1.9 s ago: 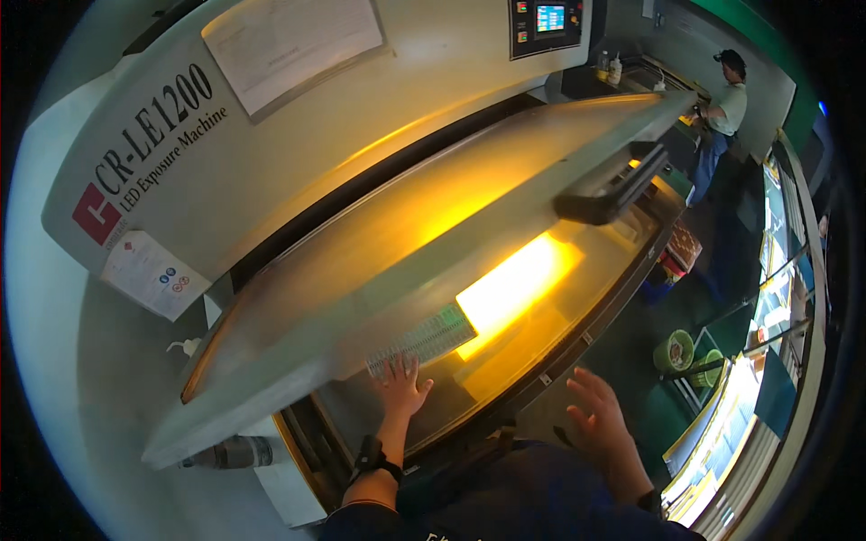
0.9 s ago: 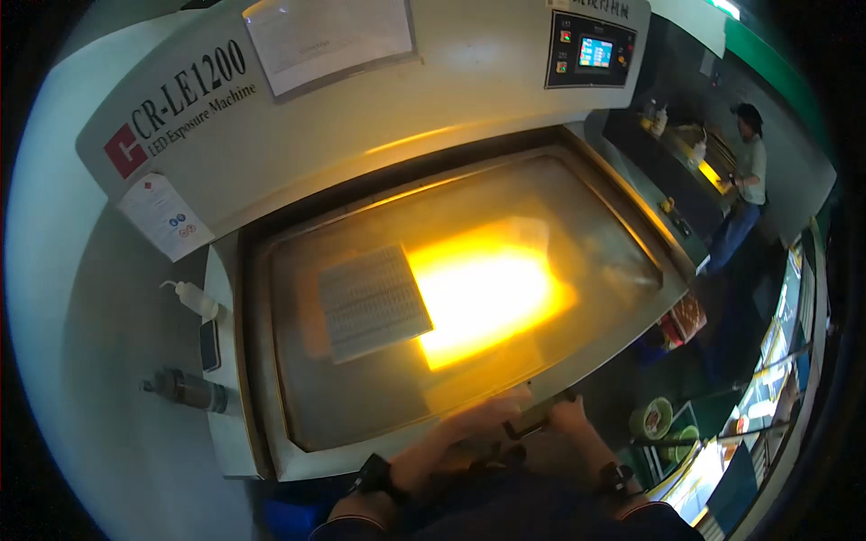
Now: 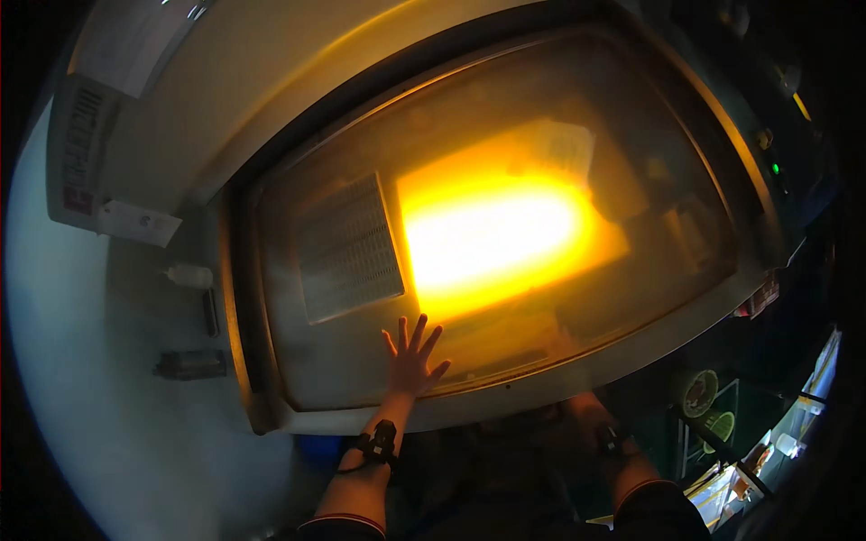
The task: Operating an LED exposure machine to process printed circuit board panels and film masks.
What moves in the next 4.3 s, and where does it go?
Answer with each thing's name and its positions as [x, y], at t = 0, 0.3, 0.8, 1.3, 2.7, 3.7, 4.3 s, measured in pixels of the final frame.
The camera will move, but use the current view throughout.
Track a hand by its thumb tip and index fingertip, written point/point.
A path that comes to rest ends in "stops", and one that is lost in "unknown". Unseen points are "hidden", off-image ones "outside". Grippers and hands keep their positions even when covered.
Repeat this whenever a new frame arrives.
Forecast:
yellow squeegee with blue edge: hidden hidden [654, 436] [620, 373] [380, 343] [360, 229] [525, 328]
right hand: [542, 358]/[543, 351] [548, 366]/[550, 360] [628, 490]/[635, 482] [674, 428]/[674, 413] [440, 349]/[416, 322] [443, 227]/[415, 212] [740, 189]/[754, 166]

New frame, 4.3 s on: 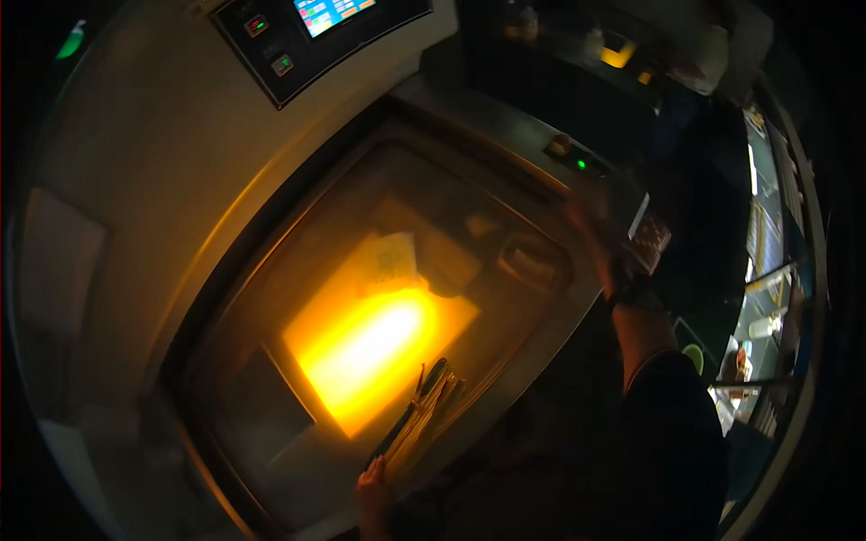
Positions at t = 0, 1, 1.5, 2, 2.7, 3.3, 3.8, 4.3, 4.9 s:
yellow squeegee with blue edge: [417, 413] [357, 476] [246, 342] [393, 455] [396, 434] [392, 444] [392, 444] hidden hidden
exposure tray with clear lid and black handle: hidden hidden hidden hidden [134, 461] [134, 461] [326, 427] [377, 410] [378, 388]
left hand: [388, 475]/[381, 457] [326, 498]/[329, 482] [261, 373]/[252, 359] [354, 479]/[357, 460] [372, 467]/[373, 443] [390, 427]/[369, 405] [407, 450]/[385, 440] [450, 494]/[424, 480] [391, 506]/[383, 487]
right hand: [552, 216]/[562, 184] [528, 438]/[539, 409] [497, 453]/[510, 425] [474, 433]/[483, 402] [494, 455]/[511, 427] [523, 478]/[534, 452] [415, 444]/[398, 421] [472, 490]/[448, 469] [471, 493]/[456, 469]

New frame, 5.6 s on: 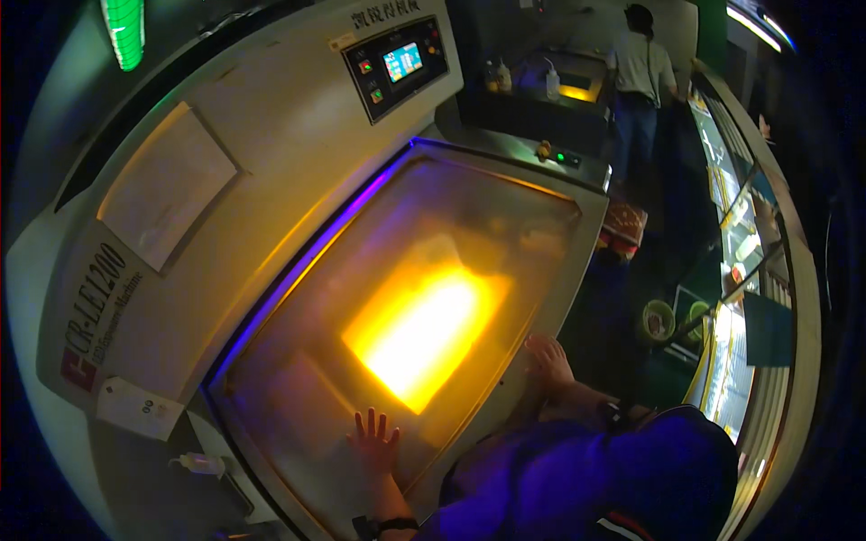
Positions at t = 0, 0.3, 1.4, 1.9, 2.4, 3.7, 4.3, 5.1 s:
exposure tray with clear lid and black handle: [406, 325] [406, 325] [406, 325] [406, 325] [408, 334] [413, 337] [615, 149] [615, 149]
left hand: [345, 435]/[355, 412] [346, 439]/[357, 416] [348, 434]/[360, 414] [357, 439]/[369, 416] [522, 445]/[518, 437] [408, 453]/[462, 382] [434, 333]/[475, 285] [450, 452]/[460, 439]
right hand: [530, 369]/[530, 342] [528, 375]/[528, 348] [531, 374]/[530, 349] [538, 369]/[534, 345] [553, 368]/[553, 355] [558, 355]/[527, 355] [692, 533]/[701, 519] [598, 495]/[603, 482]

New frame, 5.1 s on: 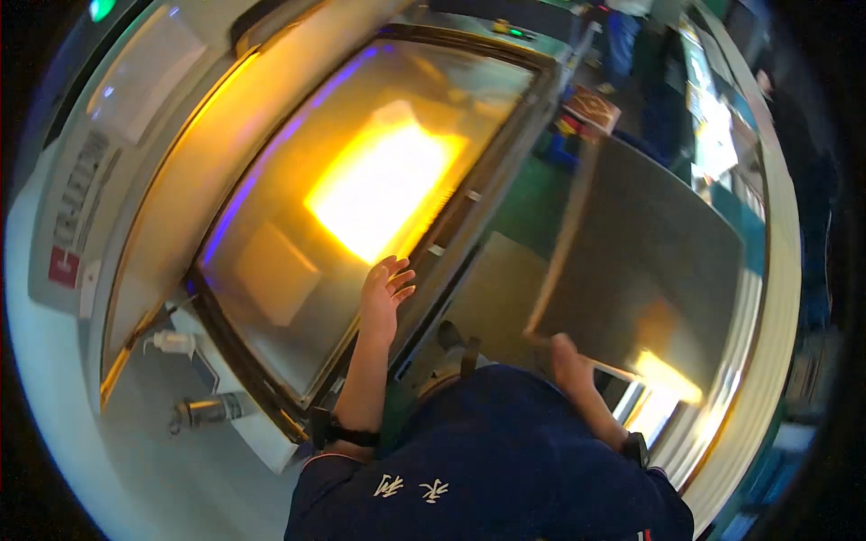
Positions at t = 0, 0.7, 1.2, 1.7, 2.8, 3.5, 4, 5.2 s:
dark glossy panel: [643, 264] hidden hidden [287, 230] stops
yellow squeegee with blue edge: hidden hidden hidden hidden hidden [621, 204] [419, 246] [267, 235]
exposure tray with clear lid and black handle: [196, 156] [196, 156] [279, 175] [356, 194] [382, 211] stops
right hand: [549, 345]/[555, 335] [379, 106]/[399, 50] [444, 83]/[435, 64] [499, 244]/[502, 229] [478, 256]/[473, 251] [639, 254]/[636, 244] [460, 200]/[433, 203] [301, 204]/[276, 205]

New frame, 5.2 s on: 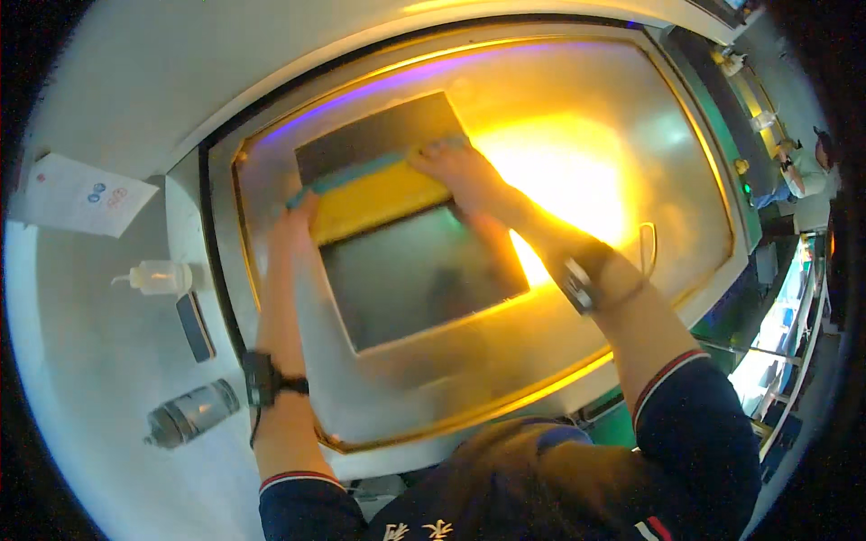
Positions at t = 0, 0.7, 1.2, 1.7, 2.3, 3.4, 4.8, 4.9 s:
yellow squeegee with blue edge: [379, 193] [515, 338] [413, 85] [465, 165] [574, 311] [439, 268] [597, 320] [593, 318]
left hand: [311, 228]/[312, 201] [436, 375]/[445, 332] [343, 118]/[357, 93] [385, 208]/[394, 172] [528, 393]/[537, 350] [367, 322]/[375, 278] [557, 382]/[550, 350] [563, 379]/[552, 349]
right hand: [457, 186]/[421, 161] [582, 314]/[560, 297] [485, 78]/[446, 61] [534, 162]/[500, 143] [716, 205]/[725, 191] [626, 410]/[646, 392] [637, 307]/[627, 291] [638, 302]/[629, 288]

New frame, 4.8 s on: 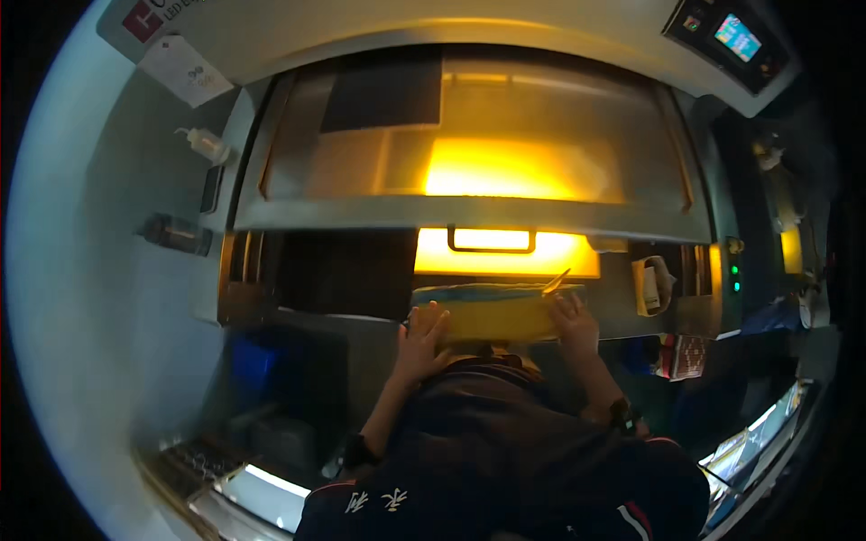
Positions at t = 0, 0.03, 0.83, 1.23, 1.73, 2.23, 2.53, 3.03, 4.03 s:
green patterned circuit board panel: hidden hidden hidden [364, 146] [364, 146] [377, 182] [384, 201] [395, 229] [465, 442]
yellow squeegee with blue edge: [498, 311] [498, 310] [517, 302] [517, 302] hidden hidden hidden hidden hidden
exposure tray with clear lid and black handle: hidden hidden [457, 92] [449, 191] [379, 238] [352, 219] [392, 177] [393, 129] [528, 98]
left hand: [441, 352]/[441, 314] [449, 354]/[445, 316] [386, 360]/[384, 335] [332, 366]/[336, 342] [288, 357]/[284, 298] [176, 349]/[211, 269] [125, 315]/[175, 244] [118, 288]/[156, 196] [341, 342]/[355, 324]
right hand: [554, 325]/[544, 302] [561, 325]/[551, 303] [484, 273]/[489, 247] [453, 319]/[477, 312] [457, 367]/[489, 369] [390, 271]/[388, 250] [441, 232]/[447, 215] [425, 250]/[448, 237] [425, 461]/[425, 453]

